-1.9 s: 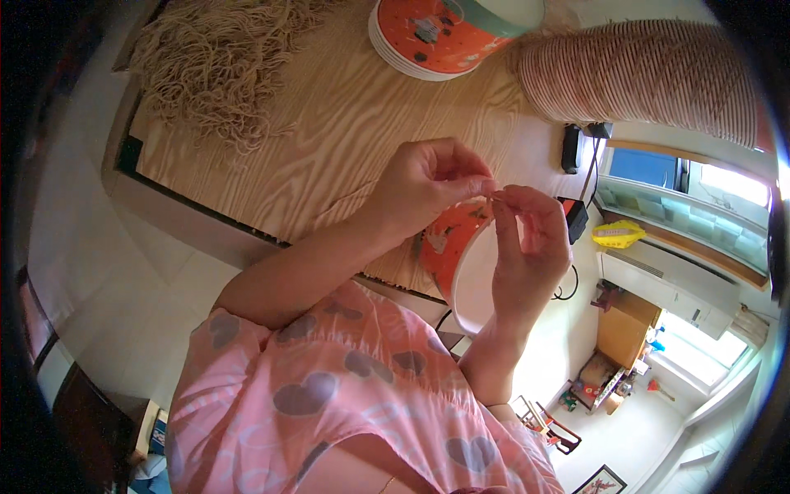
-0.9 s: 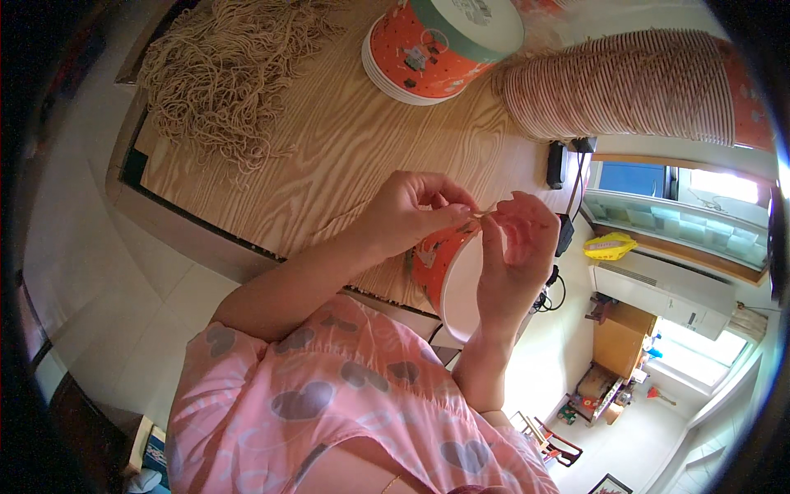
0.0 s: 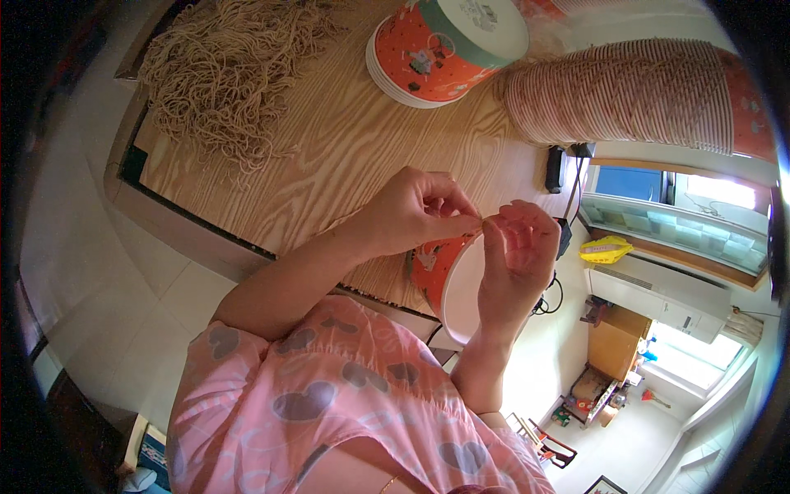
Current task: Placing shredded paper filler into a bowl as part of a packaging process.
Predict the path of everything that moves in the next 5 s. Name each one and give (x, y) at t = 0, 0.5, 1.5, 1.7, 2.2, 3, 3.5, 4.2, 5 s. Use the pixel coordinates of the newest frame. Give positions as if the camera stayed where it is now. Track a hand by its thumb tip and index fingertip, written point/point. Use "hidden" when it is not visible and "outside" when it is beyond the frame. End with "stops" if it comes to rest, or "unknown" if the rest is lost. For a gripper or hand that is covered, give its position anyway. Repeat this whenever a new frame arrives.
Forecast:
tan twine handle string: (481, 222) (475, 217) (476, 217) (482, 220) (466, 218) (455, 229) (450, 216) (458, 225) (461, 233)
left hand: (475, 231)/(471, 223) (464, 219)/(459, 219) (461, 212)/(459, 211) (465, 216)/(461, 214) (453, 240)/(462, 211) (446, 228)/(447, 223) (446, 217)/(445, 207) (450, 229)/(449, 219) (451, 230)/(443, 223)
right hand: (485, 226)/(515, 207) (477, 228)/(487, 225) (473, 231)/(485, 229) (490, 229)/(500, 228) (493, 208)/(496, 197) (487, 228)/(481, 218) (456, 229)/(463, 220) (468, 228)/(463, 219) (466, 230)/(467, 224)

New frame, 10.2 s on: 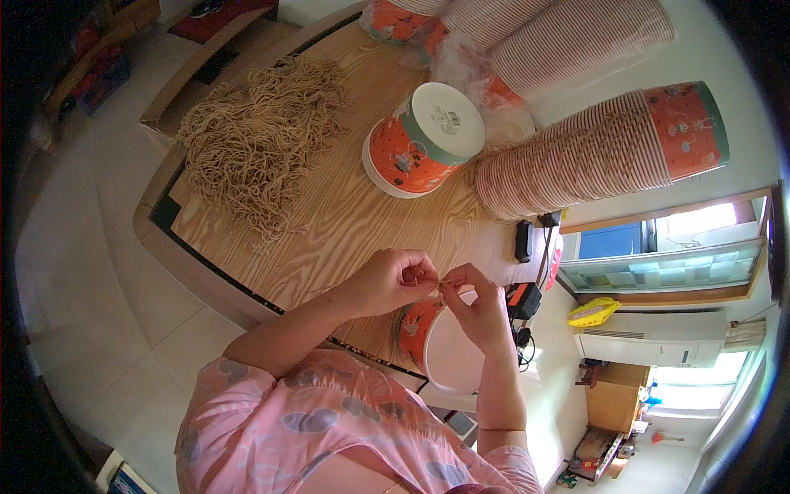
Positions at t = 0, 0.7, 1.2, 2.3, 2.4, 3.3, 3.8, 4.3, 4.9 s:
left hand: (434, 291)/(429, 283) (434, 288)/(433, 280) (432, 282)/(431, 277) (427, 288)/(425, 283) (426, 287)/(424, 282) (427, 287)/(428, 279) (430, 280)/(428, 277) (431, 276)/(428, 274) (436, 279)/(433, 272)

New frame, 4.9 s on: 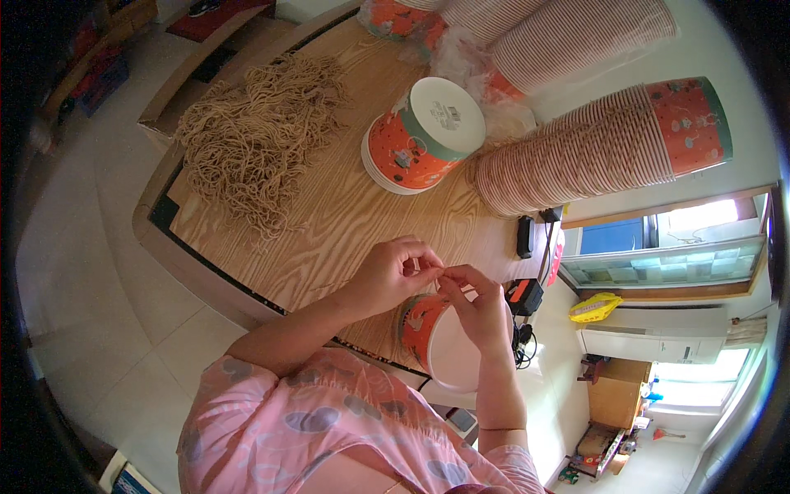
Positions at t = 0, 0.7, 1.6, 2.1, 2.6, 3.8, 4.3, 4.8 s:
left hand: (437, 276)/(434, 270) (434, 260)/(428, 258) (445, 291)/(439, 282) (439, 285)/(438, 276) (444, 279)/(441, 277) (451, 296)/(444, 289) (448, 281)/(441, 281) (448, 247)/(442, 247)
right hand: (444, 283)/(443, 276) (441, 286)/(438, 283) (453, 277)/(452, 275) (457, 273)/(454, 271) (454, 273)/(452, 270) (459, 276)/(459, 272) (468, 273)/(467, 269) (453, 257)/(454, 252)

